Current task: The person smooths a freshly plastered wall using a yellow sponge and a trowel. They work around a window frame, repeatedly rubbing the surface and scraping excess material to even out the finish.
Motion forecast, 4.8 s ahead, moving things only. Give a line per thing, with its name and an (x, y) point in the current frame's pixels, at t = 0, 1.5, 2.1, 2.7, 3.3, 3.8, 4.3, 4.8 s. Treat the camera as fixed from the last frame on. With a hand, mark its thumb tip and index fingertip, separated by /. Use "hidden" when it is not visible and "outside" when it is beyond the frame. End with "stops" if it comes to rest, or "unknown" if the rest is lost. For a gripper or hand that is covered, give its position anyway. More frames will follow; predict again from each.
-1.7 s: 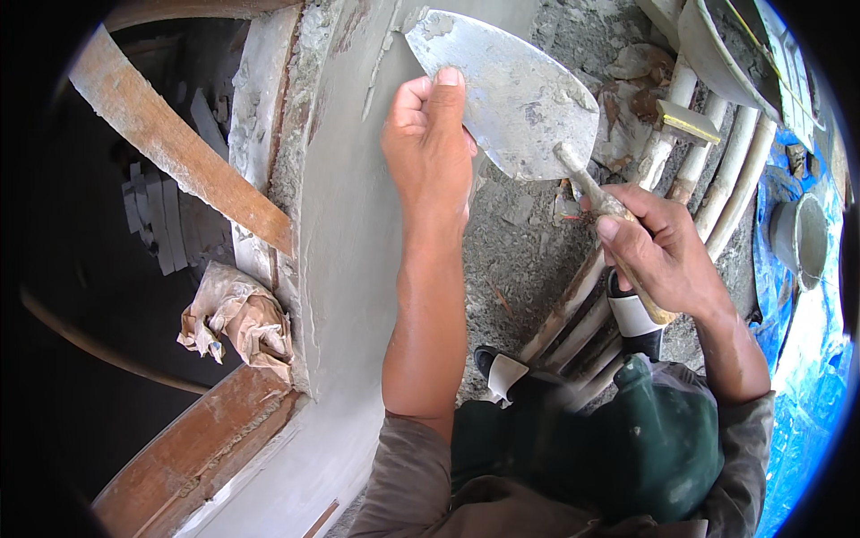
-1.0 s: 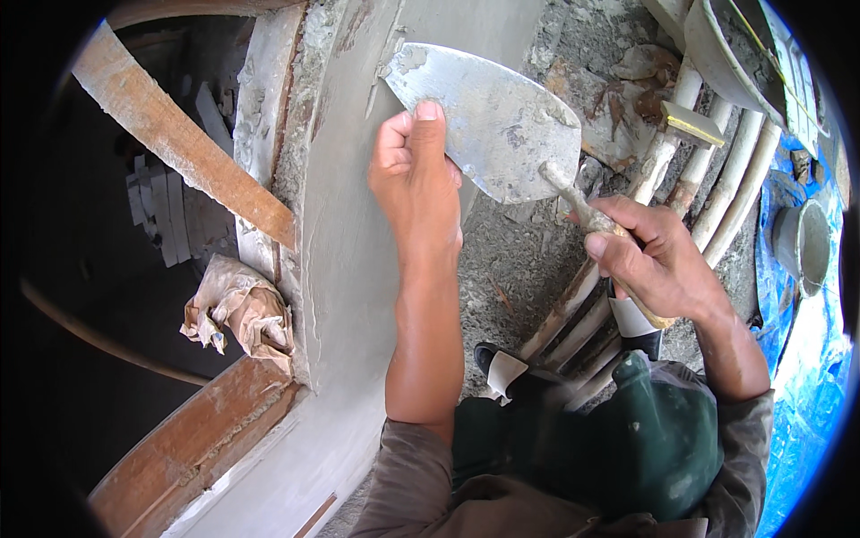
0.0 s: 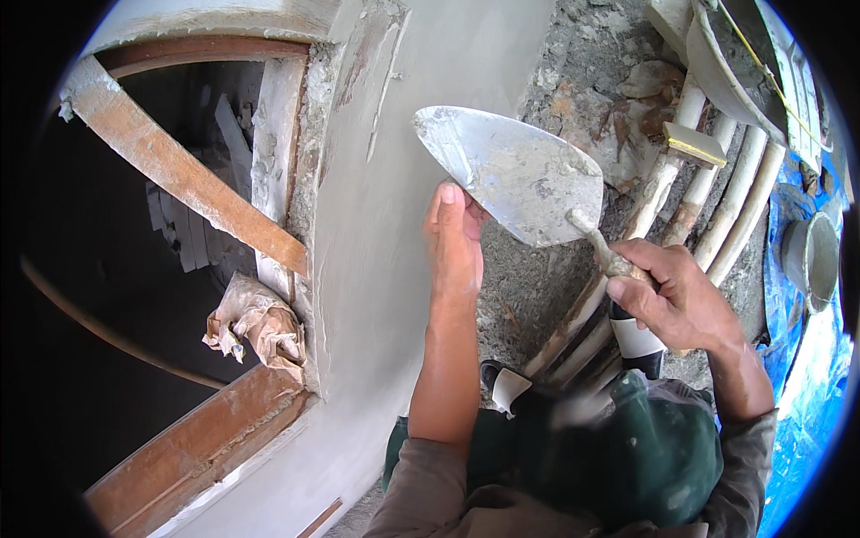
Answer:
metal trowel with wooden handle: (533, 188) (492, 233) (489, 203) (480, 227) (472, 251) (458, 286) (593, 245) (514, 262)
left hand: (462, 178)/(481, 171) (418, 219)/(434, 226) (412, 175)/(434, 195) (407, 204)/(427, 224) (402, 234)/(421, 251) (396, 280)/(408, 276) (520, 296)/(510, 287) (458, 242)/(475, 236)
right hand: (618, 285)/(614, 261) (575, 327)/(575, 301) (568, 301)/(572, 279) (561, 319)/(560, 293) (554, 340)/(559, 316) (546, 364)/(551, 330) (636, 327)/(638, 307) (569, 349)/(583, 317)

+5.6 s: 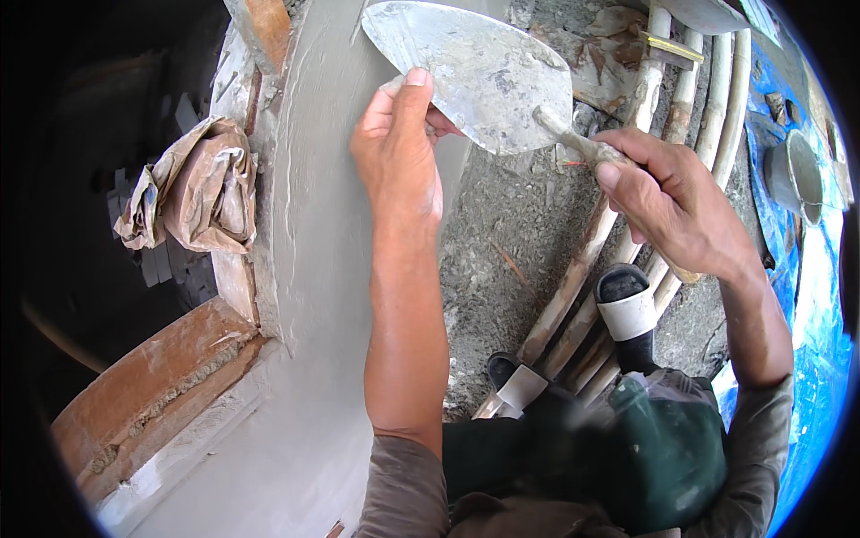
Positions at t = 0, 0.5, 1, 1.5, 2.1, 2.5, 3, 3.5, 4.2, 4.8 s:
metal trowel with wooden handle: (497, 89) (494, 82) (491, 103) (498, 99) (487, 111) (481, 125) (476, 152) (552, 184) (480, 133) (471, 164)
left hand: (419, 73)/(433, 74) (411, 63)/(426, 71) (414, 88)/(420, 97) (422, 81)/(433, 89) (407, 91)/(419, 105) (403, 107)/(419, 121) (401, 139)/(416, 147) (421, 155)/(475, 163) (397, 116)/(415, 125) (393, 152)/(409, 163)
right hand: (605, 170)/(591, 162) (597, 164)/(585, 157) (593, 188)/(586, 170) (602, 183)/(599, 186) (588, 194)/(577, 175) (586, 208)/(577, 186) (580, 242)/(580, 212) (637, 271)/(633, 252) (582, 216)/(577, 198) (573, 250)/(572, 218)

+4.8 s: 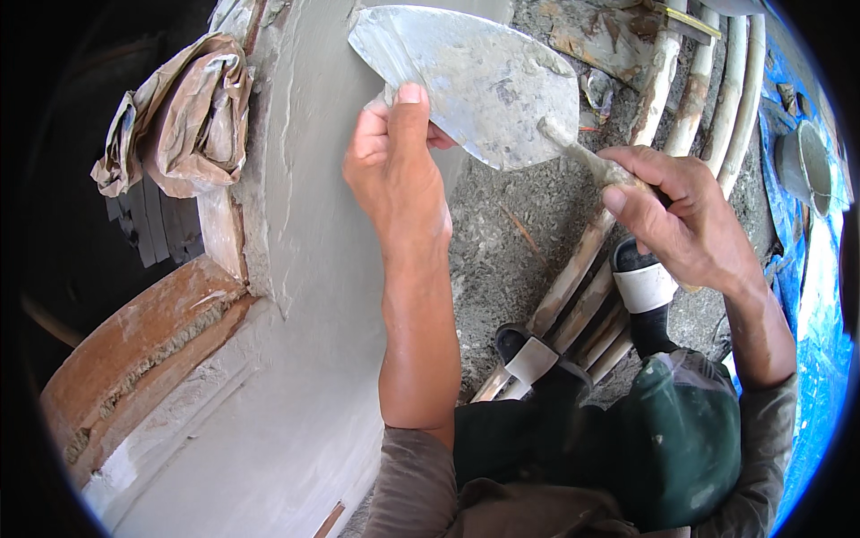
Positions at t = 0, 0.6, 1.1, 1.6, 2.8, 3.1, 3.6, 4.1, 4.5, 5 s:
metal trowel with wooden handle: (497, 98) (489, 127) (532, 169) (517, 119) (482, 155) (479, 168) (472, 190) (530, 164) (498, 129) (489, 135)
left hand: (408, 84)/(425, 99) (407, 118)/(418, 132) (400, 123)/(416, 120) (427, 106)/(438, 102) (393, 146)/(400, 144) (394, 163)/(399, 162) (389, 189)/(395, 187) (382, 170)/(408, 167) (399, 127)/(419, 133) (397, 133)/(413, 142)
right hand: (612, 195)/(602, 168) (604, 225)/(594, 193) (640, 255)/(635, 219) (629, 224)/(620, 194) (597, 250)/(588, 220) (591, 267)/(585, 229) (587, 282)/(581, 241) (632, 268)/(630, 229) (614, 227)/(607, 191) (606, 232)/(602, 194)

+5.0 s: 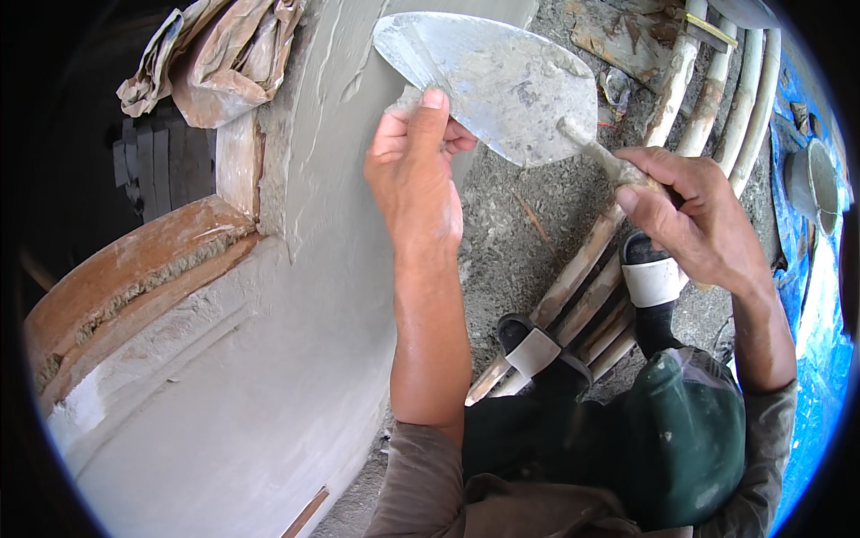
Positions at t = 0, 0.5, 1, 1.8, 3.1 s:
metal trowel with wooden handle: (517, 98) (508, 123) (498, 145) (483, 188) (463, 249)
left hand: (428, 90)/(441, 102) (427, 119)/(429, 130) (421, 142)/(421, 152) (406, 194)/(407, 204) (389, 264)/(395, 258)
right hand: (627, 197)/(621, 169) (615, 224)/(608, 190) (606, 244)/(600, 213) (591, 281)/(586, 242) (568, 317)/(563, 272)

